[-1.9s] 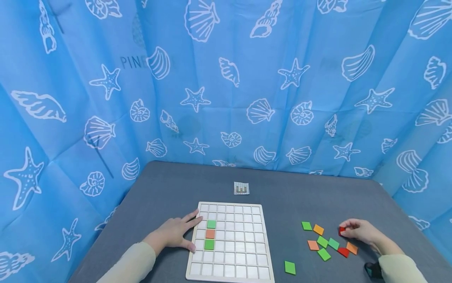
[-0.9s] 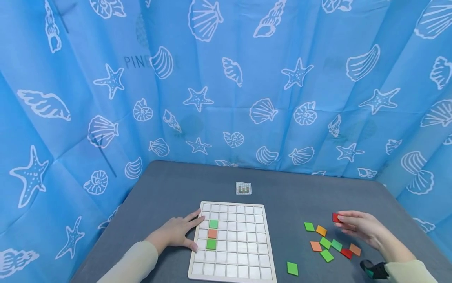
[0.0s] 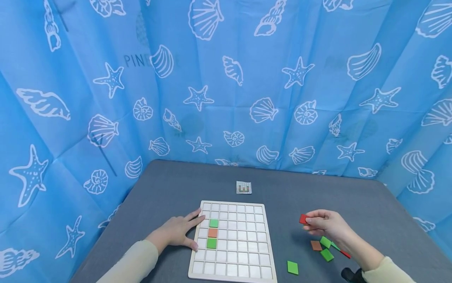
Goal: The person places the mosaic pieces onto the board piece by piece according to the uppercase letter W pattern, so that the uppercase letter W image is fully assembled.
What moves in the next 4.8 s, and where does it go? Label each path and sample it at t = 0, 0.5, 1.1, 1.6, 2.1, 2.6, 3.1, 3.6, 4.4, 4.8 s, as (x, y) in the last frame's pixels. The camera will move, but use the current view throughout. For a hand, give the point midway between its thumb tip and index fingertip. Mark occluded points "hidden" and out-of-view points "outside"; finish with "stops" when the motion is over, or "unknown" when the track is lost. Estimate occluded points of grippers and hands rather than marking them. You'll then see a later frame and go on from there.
red quarter-circle tile: (304, 219) (295, 222) (284, 226) (275, 229) (263, 233) (251, 239) (239, 242) (226, 250) (212, 254) (212, 255)
right hand: (309, 220) (299, 220) (286, 222) (279, 226) (267, 232) (255, 239) (244, 243) (231, 249) (217, 251) (217, 252)

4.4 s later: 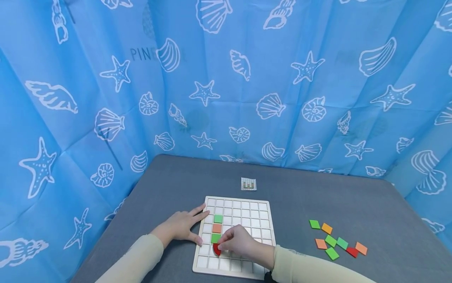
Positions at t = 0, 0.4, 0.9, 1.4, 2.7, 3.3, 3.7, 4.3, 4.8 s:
right hand: (221, 247) (221, 248) (222, 250) (223, 251) (284, 232) (299, 252) (299, 260) (299, 261) (299, 255)

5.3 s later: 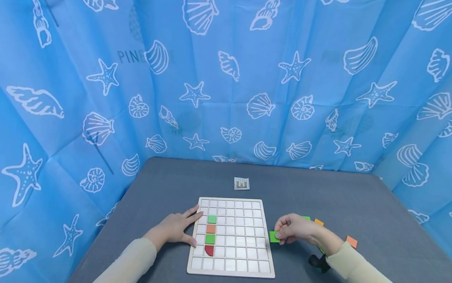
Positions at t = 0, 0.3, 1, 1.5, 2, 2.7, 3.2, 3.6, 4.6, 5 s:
green square tile: (274, 237) (263, 238) (244, 241) (234, 245) (227, 249) (220, 251) stops
right hand: (278, 235) (265, 236) (249, 240) (240, 244) (232, 248) (225, 249) (224, 250) (225, 250) (238, 245) (229, 253)

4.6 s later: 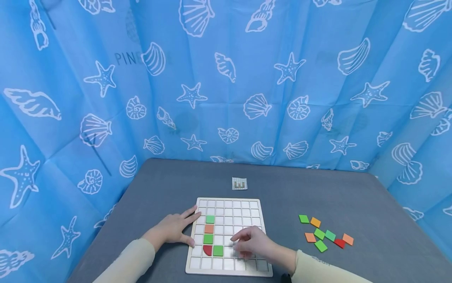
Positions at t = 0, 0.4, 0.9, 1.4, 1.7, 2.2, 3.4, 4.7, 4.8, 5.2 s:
bright orange square tile: (316, 222) (316, 222) (316, 222) (316, 222) (316, 222) (316, 222) (315, 222) (315, 205) (313, 204) (300, 204)
right hand: (236, 244) (227, 252) (230, 246) (269, 223) (296, 211) (318, 210) (320, 221) (320, 207) (319, 205) (305, 205)

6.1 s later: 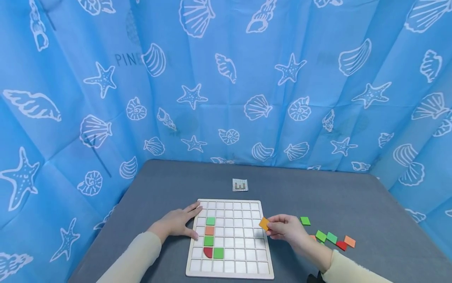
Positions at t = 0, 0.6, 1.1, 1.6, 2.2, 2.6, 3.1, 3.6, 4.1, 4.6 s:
bright orange square tile: (265, 224) (243, 230) (234, 229) (231, 231) stops
right hand: (271, 224) (249, 229) (239, 227) (235, 228) (236, 229) (238, 227) (256, 213) (279, 204) (298, 202) (309, 212)

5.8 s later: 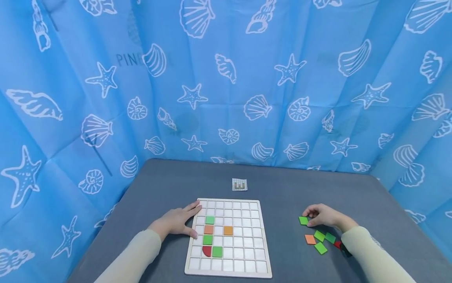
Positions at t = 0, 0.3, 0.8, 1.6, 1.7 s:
green square tile: (304, 221) (304, 220) (303, 219) (282, 217) (279, 218)
right hand: (310, 222) (311, 222) (310, 218) (289, 217) (286, 218)

